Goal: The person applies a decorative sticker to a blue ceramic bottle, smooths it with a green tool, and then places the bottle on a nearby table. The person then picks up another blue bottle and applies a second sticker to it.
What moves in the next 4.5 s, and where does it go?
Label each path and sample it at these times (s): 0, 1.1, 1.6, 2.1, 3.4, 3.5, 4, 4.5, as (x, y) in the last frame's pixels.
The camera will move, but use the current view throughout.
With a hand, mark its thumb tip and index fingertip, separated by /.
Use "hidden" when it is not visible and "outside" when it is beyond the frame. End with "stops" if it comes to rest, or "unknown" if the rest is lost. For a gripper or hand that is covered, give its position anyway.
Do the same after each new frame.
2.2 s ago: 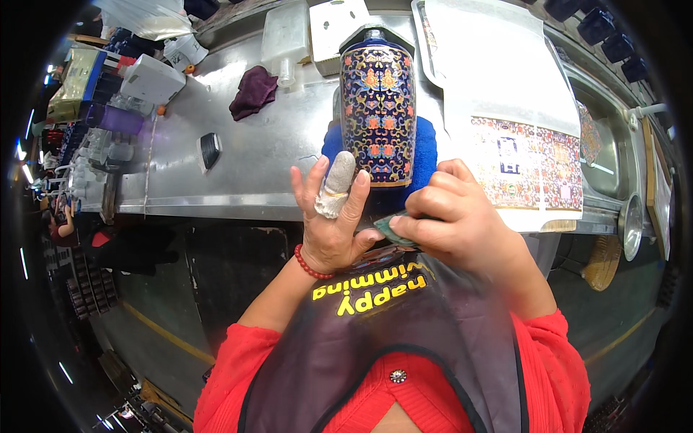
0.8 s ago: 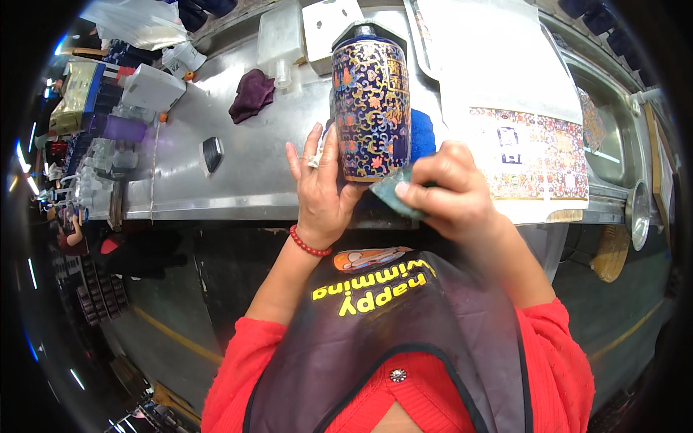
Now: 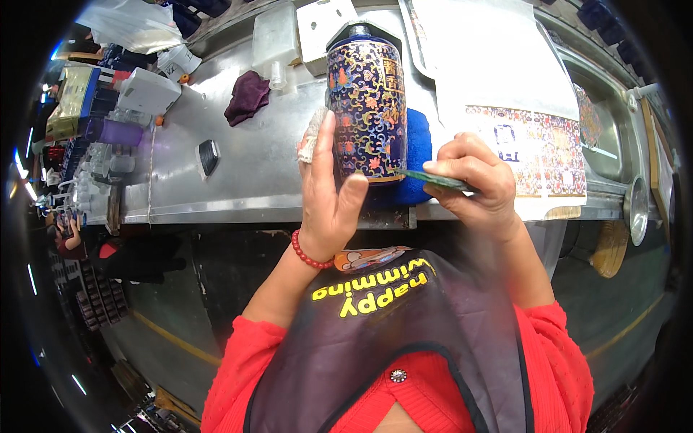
green squeegee card: (433, 180) (393, 212) (401, 224) (389, 212) (419, 174) stops
left hand: (375, 179)/(328, 114) (377, 187)/(327, 124) (379, 187)/(325, 120) (377, 188)/(323, 121) (364, 182)/(389, 176) (364, 192)/(387, 177) (367, 212)/(367, 174) (388, 199)/(408, 182)
right hand: (425, 191)/(426, 169) (413, 207)/(405, 198) (414, 208)/(401, 199) (410, 215)/(399, 206) (414, 160)/(417, 152) stops

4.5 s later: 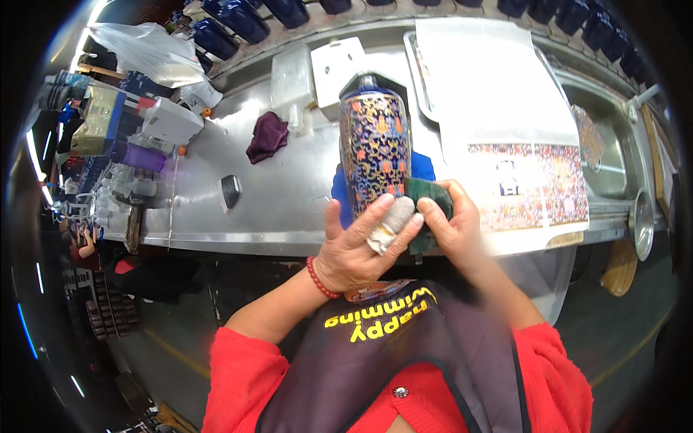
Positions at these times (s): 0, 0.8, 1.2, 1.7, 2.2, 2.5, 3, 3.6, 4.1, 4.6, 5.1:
green squeegee card: (427, 211) (389, 216) (390, 230) (432, 188) (428, 209) (408, 211) (418, 207) (400, 207) (385, 204) (432, 150) (431, 117)
left hand: (396, 237)/(414, 221) (378, 224)/(339, 167) (381, 221)/(342, 168) (378, 220)/(339, 165) (384, 217)/(344, 160) (382, 217)/(343, 160) (386, 219)/(341, 159) (383, 220)/(343, 164) (386, 220)/(344, 165) (392, 245)/(347, 137) (384, 214)/(341, 120)
right hand: (420, 202)/(424, 195) (408, 207)/(396, 191) (408, 205)/(395, 190) (432, 175)/(435, 168) (425, 199)/(428, 178) (411, 204)/(411, 176) (417, 201)/(419, 169) (401, 213)/(397, 180) (407, 195)/(390, 184) (431, 164)/(428, 151) (432, 136)/(424, 104)

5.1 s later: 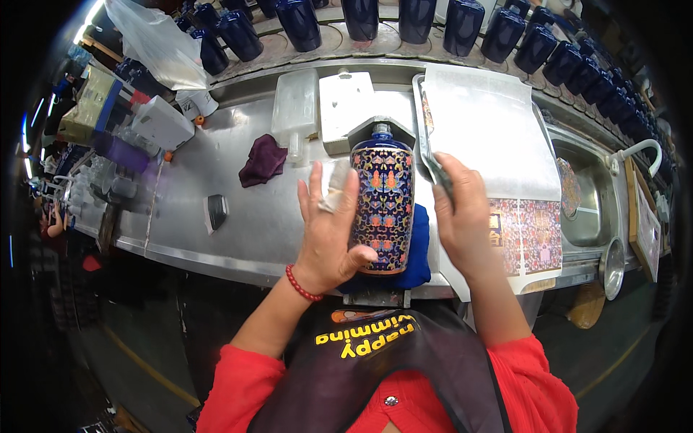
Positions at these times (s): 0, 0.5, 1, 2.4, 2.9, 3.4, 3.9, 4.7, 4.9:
green squeegee card: (437, 173) hidden hidden (398, 239) (438, 232) (444, 229) (437, 181) (437, 173) (440, 175)
left hand: (387, 266)/(353, 166) (406, 254)/(367, 155) (403, 257)/(356, 159) (373, 263)/(350, 158) (387, 299)/(379, 200) (399, 302)/(407, 229) (385, 200)/(393, 139) (381, 200)/(378, 145) (378, 197)/(376, 144)
right hand: (434, 191)/(434, 161) (418, 203)/(400, 161) (415, 208)/(400, 165) (406, 235)/(389, 220) (440, 229)/(437, 219) (449, 222)/(446, 215) (427, 190)/(431, 174) (436, 171)/(439, 148) (440, 174)/(443, 151)

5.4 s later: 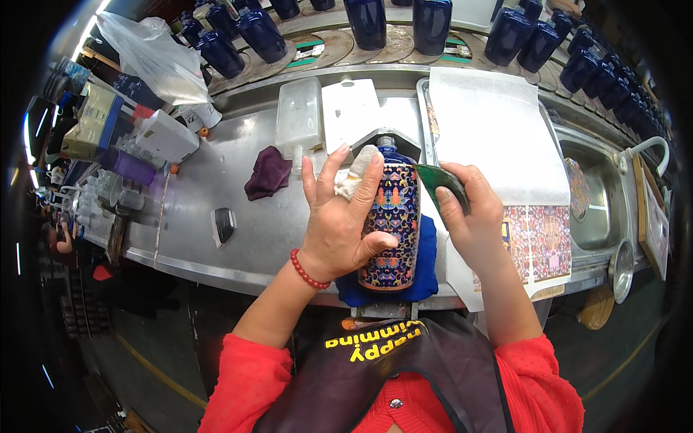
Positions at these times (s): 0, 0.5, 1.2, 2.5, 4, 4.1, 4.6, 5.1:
blue ceramic bottle with ornate decal: (388, 219) (387, 220) (389, 218) (389, 216) (372, 230) (371, 228) (281, 379) (203, 410)
green squeegee card: (441, 186) (442, 187) (424, 175) (426, 280) (421, 324) (422, 322) (402, 340) (262, 371)
left hand: (403, 246)/(378, 156) (381, 255)/(348, 166) (396, 282)/(362, 231) (398, 280)/(352, 218) (367, 146)/(369, 159) (361, 149)/(363, 159) (244, 384)/(215, 357) (191, 413)/(184, 411)
right hand: (441, 189)/(443, 167) (441, 188)/(444, 167) (421, 187)/(413, 160) (427, 273)/(413, 260) (421, 320)/(404, 307) (422, 318)/(406, 306) (402, 347)/(398, 325) (247, 368)/(250, 361)

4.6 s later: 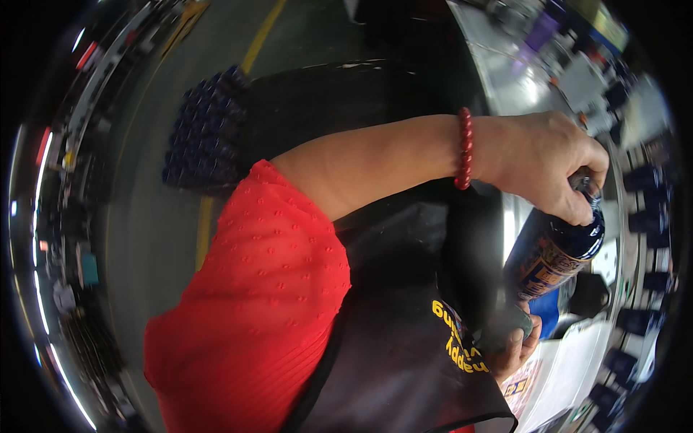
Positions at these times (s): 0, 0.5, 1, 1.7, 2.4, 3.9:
blue ceramic bottle with ornate decal: (560, 249) (354, 80) (309, 89) (256, 86) (241, 97) hidden
green squeegee card: (511, 327) (429, 171) hidden hidden hidden hidden
left hand: (578, 222)/(581, 187) (353, 64)/(347, 54) (311, 88)/(304, 83) (251, 77)/(244, 77) (234, 87)/(227, 91) (527, 174)/(535, 164)
right hand: (517, 331)/(516, 320) (434, 154)/(434, 156) (551, 113)/(540, 95) (528, 148)/(540, 117) (539, 155)/(550, 124) (653, 224)/(664, 215)

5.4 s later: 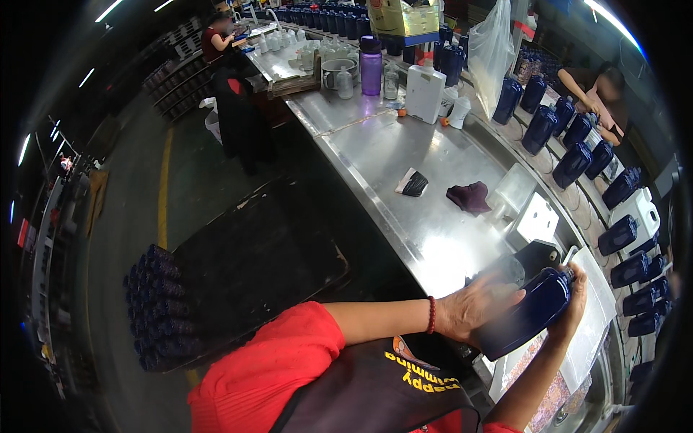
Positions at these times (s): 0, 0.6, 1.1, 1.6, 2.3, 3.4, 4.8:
plain blue ceramic bottle: (524, 314) (511, 304) (522, 292) (531, 291) (515, 288) (523, 295) (515, 295)
colorful patterned decal sheet: (536, 381) (536, 381) (536, 381) (536, 381) (536, 381) (529, 378) (563, 311)
left hand: (482, 344)/(523, 289) (473, 345)/(506, 277) (490, 337)/(514, 264) (511, 313)/(516, 291) (480, 321)/(492, 278) (488, 332)/(514, 308) (473, 333)/(500, 281)
right hand: (583, 275)/(565, 267) (555, 284)/(539, 273) (562, 284)/(555, 270) (493, 336)/(537, 311) (523, 365)/(538, 347) (530, 328)/(529, 318) (581, 297)/(583, 304)

